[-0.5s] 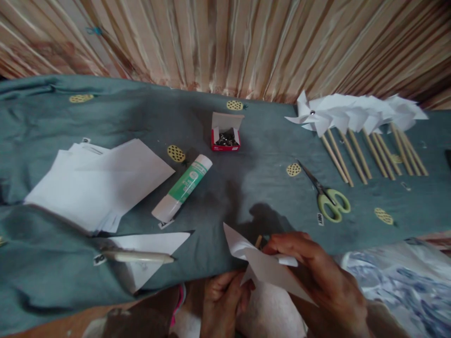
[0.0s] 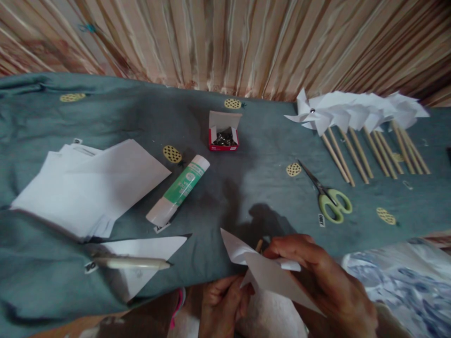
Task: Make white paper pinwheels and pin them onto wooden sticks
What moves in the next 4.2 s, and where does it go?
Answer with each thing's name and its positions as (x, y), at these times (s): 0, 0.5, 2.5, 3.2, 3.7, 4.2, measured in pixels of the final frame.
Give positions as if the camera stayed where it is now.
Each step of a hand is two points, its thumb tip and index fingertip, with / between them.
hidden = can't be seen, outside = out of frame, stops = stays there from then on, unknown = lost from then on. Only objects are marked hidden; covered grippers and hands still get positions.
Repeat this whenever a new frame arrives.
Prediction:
white paper pinwheel on a wooden stick: (255, 264) (254, 263) (253, 261) (255, 241) stops
left hand: (246, 274)/(254, 297) (246, 275)/(245, 312) unknown
right hand: (279, 260)/(274, 249) (280, 260)/(272, 248) (280, 261)/(273, 248) (260, 241)/(258, 230) (251, 233)/(253, 223) (252, 233)/(255, 224)

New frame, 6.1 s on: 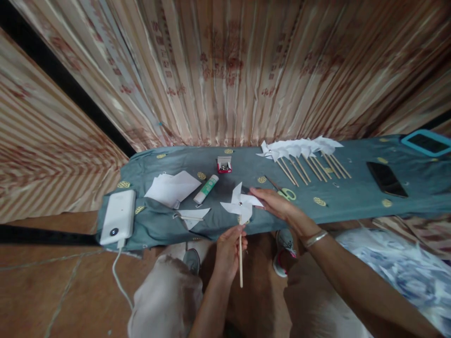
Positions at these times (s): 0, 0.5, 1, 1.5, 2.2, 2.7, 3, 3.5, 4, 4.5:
white paper pinwheel on a wooden stick: (240, 205) (247, 180) (258, 182) (251, 176) (259, 175) (251, 173) (252, 173) (254, 173) (255, 175) (257, 177)
left hand: (246, 227)/(245, 227) (252, 199)/(250, 202) (259, 200)/(257, 204) (249, 200)/(247, 200) (257, 197)/(254, 198) (251, 196)/(248, 195) (252, 197)/(248, 195) (253, 197)/(250, 195) (253, 199)/(249, 198) (253, 200)/(249, 199)
right hand: (249, 189)/(248, 196) (261, 193)/(256, 193) (255, 196)/(251, 197) (263, 194)/(261, 198) (277, 178)/(275, 180) (265, 183)/(264, 189) (262, 186)/(261, 191) (253, 189)/(252, 194) (288, 172)/(284, 178) (276, 183)/(276, 184)

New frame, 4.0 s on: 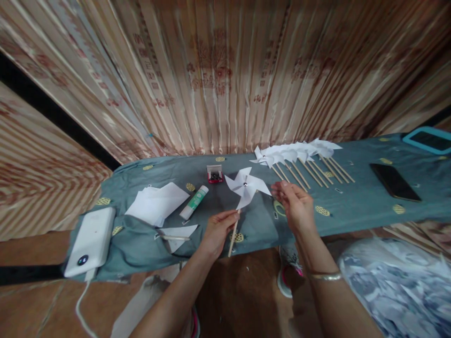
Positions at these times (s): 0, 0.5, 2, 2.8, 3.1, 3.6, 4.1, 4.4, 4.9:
white paper pinwheel on a wooden stick: (245, 186) (247, 188) (246, 187) (251, 189) (251, 189) (251, 189) (254, 190) stops
right hand: (281, 182)/(278, 188) (269, 195)/(270, 195) (248, 209)/(250, 215) (259, 198)/(259, 204) (261, 198)/(260, 202) (253, 201)/(251, 206) (279, 189)/(276, 189) (272, 191)/(271, 191) (269, 193)/(267, 191)

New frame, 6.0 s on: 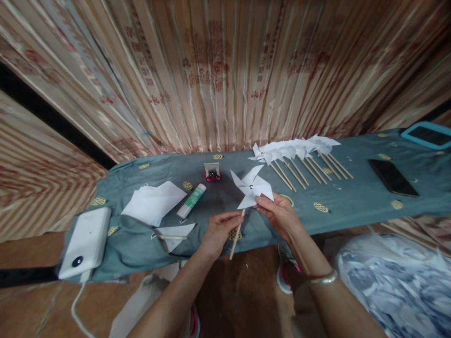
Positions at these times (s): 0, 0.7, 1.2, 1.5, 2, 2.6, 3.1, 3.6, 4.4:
right hand: (255, 198)/(256, 195) (274, 188)/(267, 187) (270, 191)/(267, 188) (268, 192)/(265, 189) (261, 197)/(259, 194) (270, 190)/(266, 189) (271, 188)/(270, 187) (268, 191)/(265, 189) (264, 190)/(263, 191)

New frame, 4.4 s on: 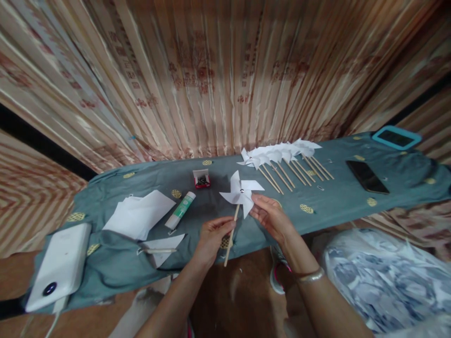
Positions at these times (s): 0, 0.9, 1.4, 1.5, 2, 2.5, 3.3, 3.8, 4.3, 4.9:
white paper pinwheel on a wooden stick: (242, 192) (241, 187) (241, 190) (243, 193) (240, 193) (238, 192) (238, 191) (239, 193) (236, 190) (232, 188)
right hand: (252, 197)/(252, 198) (244, 195)/(242, 195) (258, 183)/(251, 187) (258, 183)/(253, 186) (251, 189)/(251, 189) (245, 191)/(246, 192) (243, 194)/(243, 194) (254, 187)/(255, 189) (250, 190)/(252, 195) (243, 197)/(246, 203)

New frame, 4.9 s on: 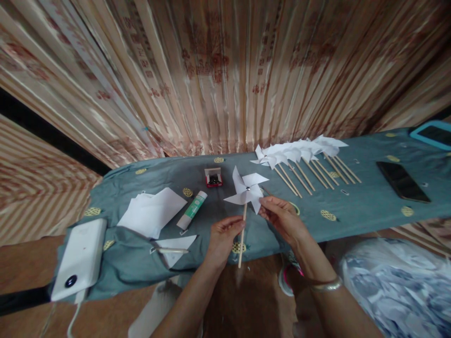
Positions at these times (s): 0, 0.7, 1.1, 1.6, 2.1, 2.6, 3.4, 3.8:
right hand: (261, 201)/(263, 207) (252, 206)/(252, 211) (254, 207)/(255, 214) (277, 192)/(279, 194) (272, 194)/(274, 197) (265, 200)/(268, 205) (255, 208)/(262, 217) (250, 213)/(257, 220)

